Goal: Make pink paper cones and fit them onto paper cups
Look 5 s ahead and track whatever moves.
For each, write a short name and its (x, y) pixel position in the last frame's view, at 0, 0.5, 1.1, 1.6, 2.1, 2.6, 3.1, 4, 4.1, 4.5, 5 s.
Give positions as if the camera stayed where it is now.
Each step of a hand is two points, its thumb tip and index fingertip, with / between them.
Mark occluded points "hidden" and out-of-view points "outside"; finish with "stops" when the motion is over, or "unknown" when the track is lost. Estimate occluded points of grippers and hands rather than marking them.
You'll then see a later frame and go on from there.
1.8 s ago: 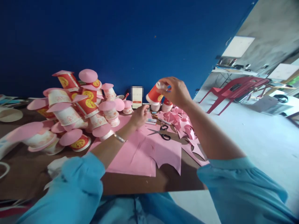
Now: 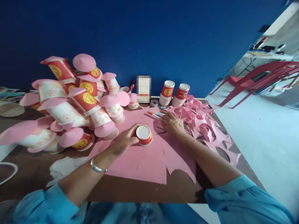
red paper cup with gold emblem: (144, 135) (151, 138) (151, 138) (151, 138) (150, 137) (146, 135) (136, 125) (136, 127) (137, 128) stops
white marker with red end: (157, 117) (149, 121) (163, 105) (147, 113) (147, 114) (150, 111) (158, 119) (160, 124) (159, 127) (155, 138) (153, 143)
red marker cap: (150, 113) (137, 122) (135, 127) (135, 126) (134, 127) hidden hidden hidden hidden hidden hidden
left hand: (139, 140)/(147, 126) (143, 130)/(141, 121) (136, 124)/(140, 128) (136, 126)/(138, 120) (138, 129)/(138, 123) (144, 139)/(143, 125) (127, 120)/(137, 120) (132, 126)/(138, 123) (132, 126)/(138, 124) (136, 128)/(140, 125) (140, 138)/(143, 128)
right hand: (162, 120)/(161, 119) (154, 121)/(156, 123) (170, 110)/(169, 108) (158, 132)/(154, 112) (150, 143)/(153, 114) (154, 132)/(156, 112) (170, 113)/(170, 118) (161, 120)/(163, 123) (158, 125)/(160, 127) (155, 137)/(152, 136) (153, 146)/(148, 143)

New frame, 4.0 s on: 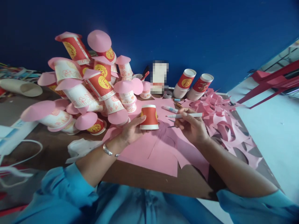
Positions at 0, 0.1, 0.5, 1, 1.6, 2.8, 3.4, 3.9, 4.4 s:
red paper cup with gold emblem: (149, 117) (149, 118) (150, 119) (151, 120) (152, 120) (153, 123) stops
white marker with red end: (185, 115) (183, 119) (181, 130) (180, 135) (180, 146) (181, 150) (180, 151) (179, 150) (178, 149)
left hand: (146, 115)/(152, 113) (147, 115)/(152, 114) (151, 118)/(154, 115) (156, 128)/(158, 119) (151, 121)/(156, 115) (155, 124)/(156, 118) stops
right hand: (181, 112)/(181, 115) (177, 117)/(177, 119) (173, 129)/(168, 128) (171, 138)/(166, 134) (166, 141)/(164, 140) (164, 140)/(165, 141) (163, 141)/(162, 141) stops

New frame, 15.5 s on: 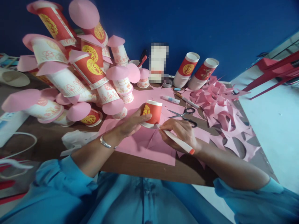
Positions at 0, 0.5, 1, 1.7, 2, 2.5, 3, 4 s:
white marker with red end: (177, 141) (181, 141) (182, 130) (178, 132) (177, 133) (178, 139) (176, 141) (178, 143)
left hand: (154, 115)/(155, 109) (151, 112)/(152, 107) (147, 110)/(152, 103) (148, 108)/(152, 105) stops
right hand: (161, 128)/(161, 131) (161, 130)/(162, 131) (163, 125)/(164, 123) (160, 128)/(161, 125) (159, 128)/(160, 125) (159, 131)/(161, 131) (158, 131)/(159, 131) (160, 132)/(159, 133)

